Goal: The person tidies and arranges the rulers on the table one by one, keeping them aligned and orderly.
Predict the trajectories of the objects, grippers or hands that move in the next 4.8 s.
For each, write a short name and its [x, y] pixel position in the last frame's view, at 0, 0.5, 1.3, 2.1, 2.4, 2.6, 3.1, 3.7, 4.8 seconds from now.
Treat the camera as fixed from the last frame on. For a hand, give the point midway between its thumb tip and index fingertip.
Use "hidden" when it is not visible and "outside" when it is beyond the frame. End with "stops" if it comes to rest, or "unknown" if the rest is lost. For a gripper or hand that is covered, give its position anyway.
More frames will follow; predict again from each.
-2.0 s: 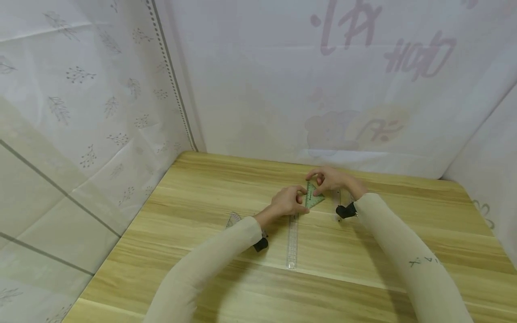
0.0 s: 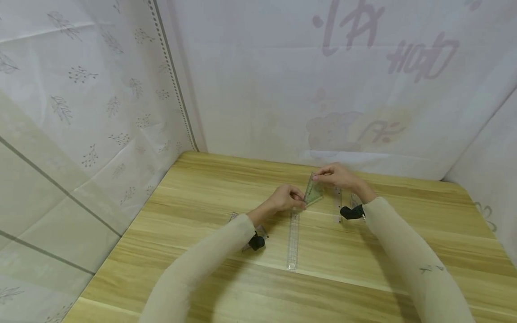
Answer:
green set square: [313, 193] [312, 192] [306, 194] [295, 197] [292, 198] [290, 200] [286, 204] [281, 208] [278, 209]
left hand: [300, 205] [299, 204] [291, 209] [280, 213] [277, 214] [275, 216] [271, 221] [266, 226] [262, 228]
right hand: [308, 179] [309, 178] [302, 182] [289, 185] [286, 187] [284, 188] [279, 192] [274, 196] [270, 199]

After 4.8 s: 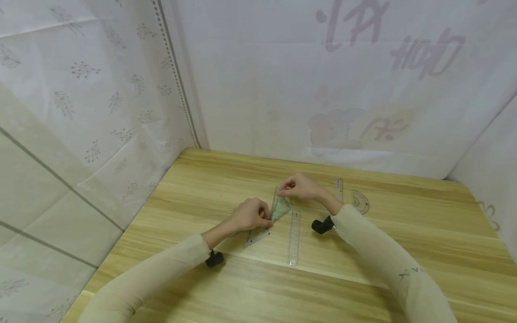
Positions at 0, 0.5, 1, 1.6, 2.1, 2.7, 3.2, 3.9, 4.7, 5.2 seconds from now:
left hand: [264, 225] [264, 224] [263, 224] [264, 219] [264, 214] [268, 212] [279, 215] [309, 217] [324, 215] [332, 214]
right hand: [272, 196] [272, 196] [272, 198] [271, 195] [275, 195] [296, 194] [324, 201] [348, 203] [352, 198] [348, 194]

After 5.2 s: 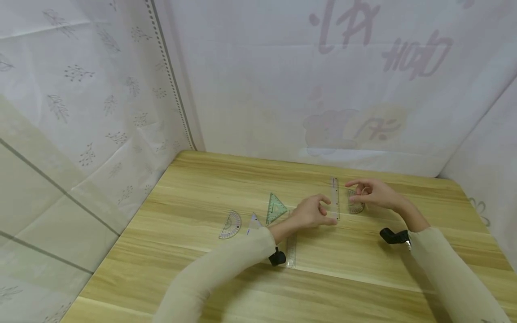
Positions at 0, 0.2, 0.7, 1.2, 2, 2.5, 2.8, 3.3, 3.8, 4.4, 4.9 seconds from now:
right hand: [343, 194] [342, 193] [339, 187] [337, 185] [334, 183] stops

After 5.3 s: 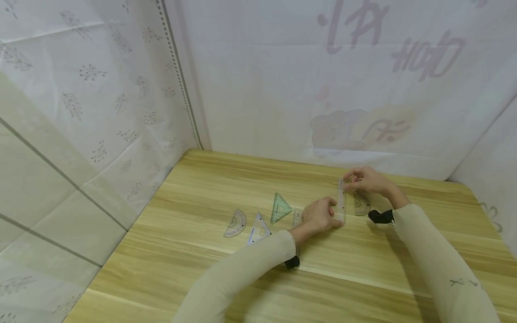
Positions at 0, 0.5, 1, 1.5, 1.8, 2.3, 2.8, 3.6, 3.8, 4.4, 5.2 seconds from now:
clear straight ruler with dark dots: [341, 200] [341, 202] [343, 202] [342, 201] [342, 201] [340, 194] [335, 194] [327, 200] [325, 203] [317, 214] [315, 228]
left hand: [334, 215] [334, 220] [334, 221] [336, 221] [336, 221] [330, 213] [327, 214] [318, 222] [315, 224] [307, 237] [304, 252]
right hand: [339, 184] [339, 185] [341, 183] [340, 181] [340, 180] [342, 173] [337, 171] [329, 177] [327, 179] [320, 189] [316, 204]

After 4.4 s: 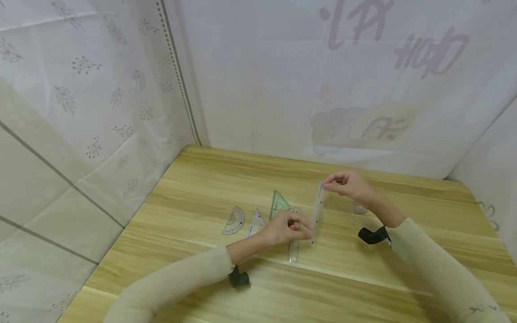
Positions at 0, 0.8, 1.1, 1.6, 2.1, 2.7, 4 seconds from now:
clear straight ruler with dark dots: [317, 212] [315, 226] [314, 231] [313, 236] stops
left hand: [307, 235] [304, 251] [303, 255] [301, 261] [301, 262] [301, 261] [301, 256]
right hand: [320, 187] [316, 202] [314, 206] [312, 211] [310, 213] stops

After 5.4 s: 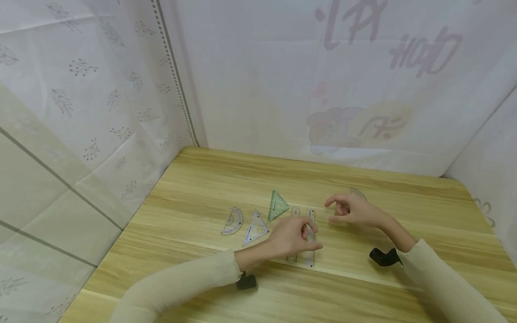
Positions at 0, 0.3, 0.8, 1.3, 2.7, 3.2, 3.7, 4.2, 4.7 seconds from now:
left hand: [313, 241] [322, 240] [334, 228] [340, 217] [357, 210] [354, 205] [353, 202] [350, 204] [349, 206]
right hand: [322, 214] [329, 216] [349, 206] [358, 202] [363, 197] [361, 192] [356, 190] [353, 191] [353, 193]

